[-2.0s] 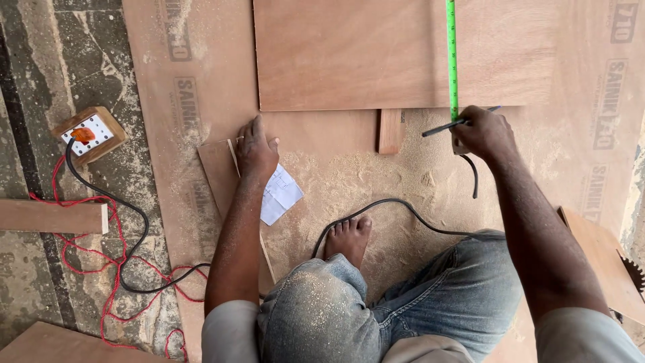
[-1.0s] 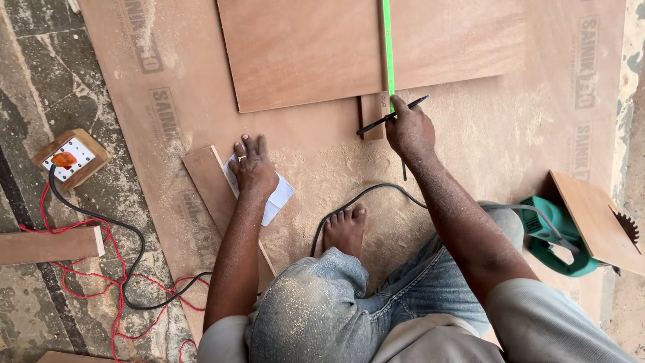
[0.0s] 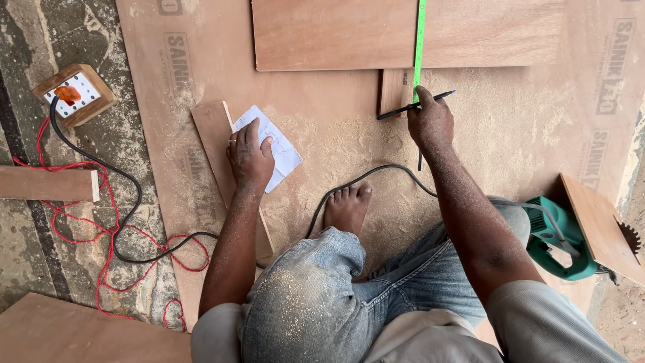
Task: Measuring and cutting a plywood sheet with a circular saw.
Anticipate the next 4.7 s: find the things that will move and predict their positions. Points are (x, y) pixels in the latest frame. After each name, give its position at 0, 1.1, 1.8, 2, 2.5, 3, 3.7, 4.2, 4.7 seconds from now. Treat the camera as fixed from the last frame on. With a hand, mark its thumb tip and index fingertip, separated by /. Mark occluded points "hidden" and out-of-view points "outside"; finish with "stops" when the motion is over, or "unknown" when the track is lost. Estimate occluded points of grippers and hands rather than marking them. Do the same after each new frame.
tape measure with green blade: (417, 113) (418, 106) (422, 105) (424, 105) (439, 96) (442, 98) (437, 91) (412, 57) (360, 55)
dark pen with blue tip: (415, 105) (418, 97) (422, 96) (425, 96) (440, 88) (442, 98) (438, 89) (410, 55) (353, 53)
white paper with sketches: (268, 147) (255, 140) (262, 143) stops
left hand: (269, 140)/(255, 119) (288, 175)/(272, 154) (290, 174)/(273, 151) (289, 168)/(264, 143) (289, 171)/(269, 152) stops
right hand: (412, 108)/(420, 86) (411, 103)/(419, 84) (421, 102)/(424, 81) (423, 102)/(426, 82) (439, 95)/(441, 73) (433, 101)/(437, 91) (430, 91)/(428, 87) (405, 60)/(402, 56) (354, 53)/(349, 49)

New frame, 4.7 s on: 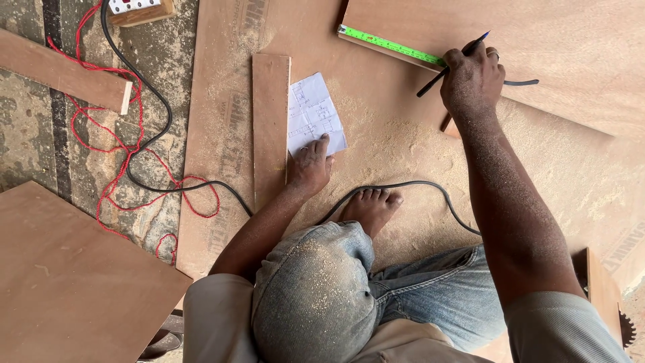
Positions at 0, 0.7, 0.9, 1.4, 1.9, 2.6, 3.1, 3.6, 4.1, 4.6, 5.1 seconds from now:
tape measure with green blade: (459, 69) (546, 108) (565, 116) (566, 115) (569, 110) (549, 118) (547, 120) (548, 121) (547, 121) (554, 121) (553, 121)
dark pen with blue tip: (453, 65) (544, 103) (561, 112) (563, 110) (571, 110) (533, 102) (530, 103) (529, 104) (537, 107) (543, 114) (541, 111)
left hand: (332, 160)/(324, 135) (333, 163)/(325, 138) (333, 164)/(324, 138) (456, 131)/(484, 113) (490, 129)/(526, 106) (507, 133)/(498, 125) (501, 137)/(492, 127) (503, 136)/(494, 127) (498, 140)/(487, 136) (503, 137)/(492, 135) (491, 141)/(485, 135)
right hand: (453, 65)/(450, 58) (532, 102)/(536, 102) (550, 110)/(555, 106) (545, 119)/(563, 105) (548, 117)/(568, 100) (511, 92)/(509, 86) (505, 93)/(504, 89) (505, 93)/(504, 88) (520, 84)/(521, 76) (523, 95)/(535, 78) (522, 100)/(521, 94)

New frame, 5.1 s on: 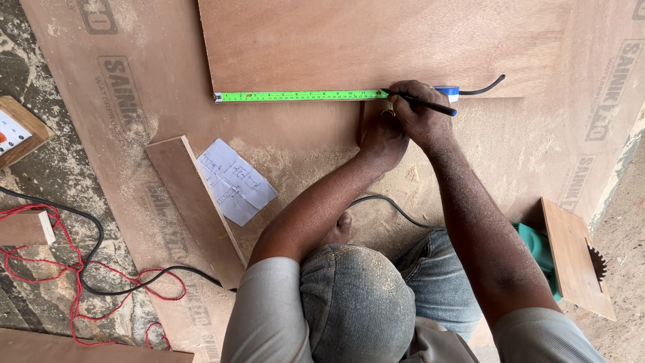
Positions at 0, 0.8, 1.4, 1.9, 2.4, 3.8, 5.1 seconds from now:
tape measure with green blade: (447, 94) (445, 95) (446, 90) (446, 91) (447, 87) (450, 84) (449, 79)
dark pen with blue tip: (419, 102) (429, 105) (436, 98) (436, 96) (438, 94) (440, 90) (438, 83)
left hand: (398, 133)/(392, 127) (397, 123)/(424, 93) (286, 95)/(281, 89) (223, 82)/(220, 84) (225, 86)/(222, 85) (227, 206)/(223, 196) (240, 209)/(237, 200)
right hand: (397, 97)/(395, 89) (430, 102)/(420, 83) (439, 95)/(430, 87) (438, 97)/(430, 88) (440, 96)/(433, 86) (434, 87)/(433, 81) (430, 83)/(432, 75)

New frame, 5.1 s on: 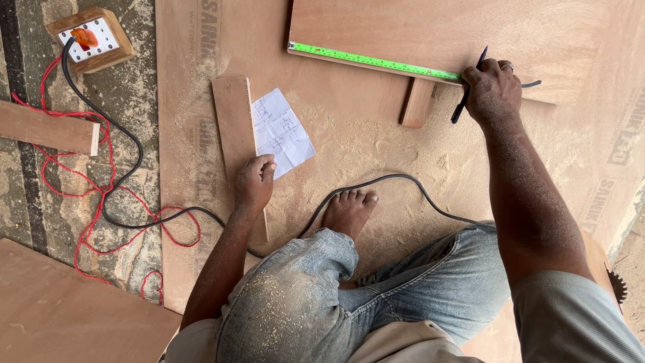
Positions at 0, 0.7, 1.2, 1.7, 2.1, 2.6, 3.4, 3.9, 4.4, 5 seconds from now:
tape measure with green blade: (480, 82) (480, 81) (480, 81) (479, 82) (480, 83) (482, 80) (483, 81) (485, 83) (481, 95) (481, 99)
dark pen with blue tip: (470, 85) (471, 83) (472, 84) (472, 85) (471, 86) (474, 82) (475, 83) (476, 87) (472, 101) (477, 97)
left hand: (273, 164)/(271, 157) (273, 166)/(272, 158) (273, 166)/(271, 159) (273, 166)/(271, 160) (274, 167)/(272, 160) (286, 175)/(284, 168) (304, 177)/(292, 149) (305, 177)/(293, 150) (394, 152)/(401, 126) (430, 121)/(448, 92)
right hand: (463, 83)/(465, 77) (463, 83)/(467, 74) (464, 84)/(468, 76) (463, 86)/(468, 79) (464, 86)/(466, 77) (465, 83)/(469, 78) (469, 84)/(471, 79) (470, 87)/(473, 82) (465, 98)/(468, 91) (455, 78)/(464, 60)

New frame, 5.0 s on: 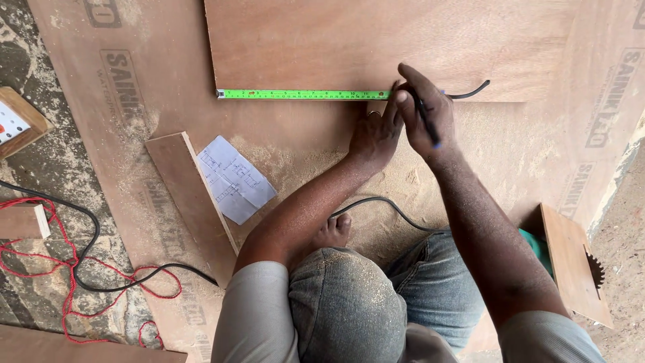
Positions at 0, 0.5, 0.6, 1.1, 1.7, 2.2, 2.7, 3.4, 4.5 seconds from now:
tape measure with green blade: (435, 96) (435, 96) (435, 95) (436, 97) (436, 95) (432, 97) (427, 101) (428, 98) (458, 54)
dark pen with blue tip: (421, 111) (399, 95) (399, 94) (397, 94) (409, 98) (403, 101) (419, 107) (424, 102) (450, 63)
left hand: (385, 126)/(399, 91) (398, 120)/(387, 106) (396, 124)/(388, 106) (393, 126)/(389, 110) (390, 129)/(384, 121) (388, 130)/(385, 119) (382, 130)/(406, 97) (358, 233)/(364, 210) (366, 116)/(374, 108)
right hand: (393, 92)/(401, 69) (373, 93)/(371, 89) (372, 94)/(370, 89) (374, 91)/(372, 84) (386, 92)/(385, 87) (381, 96)/(381, 90) (411, 92)/(408, 85) (411, 103)/(421, 97) (439, 56)/(443, 54)

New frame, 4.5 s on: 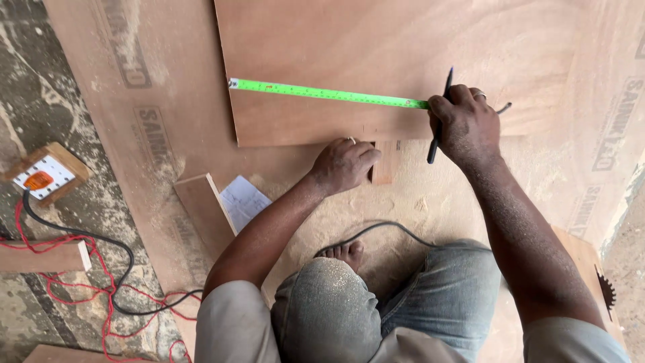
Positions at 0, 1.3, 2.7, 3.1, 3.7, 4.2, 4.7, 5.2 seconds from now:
tape measure with green blade: (448, 108) outside outside outside outside outside (460, 237) (470, 276)
dark pen with blue tip: (441, 115) outside outside outside outside outside (473, 242) (587, 215)
left hand: (366, 160)/(373, 153) (366, 35)/(330, 19) outside outside outside (381, 80)/(361, 54) (329, 113)/(293, 72) (247, 195)/(189, 202)
right hand: (431, 110)/(435, 106) outside outside outside outside outside (460, 241)/(464, 226) (578, 200)/(601, 210)

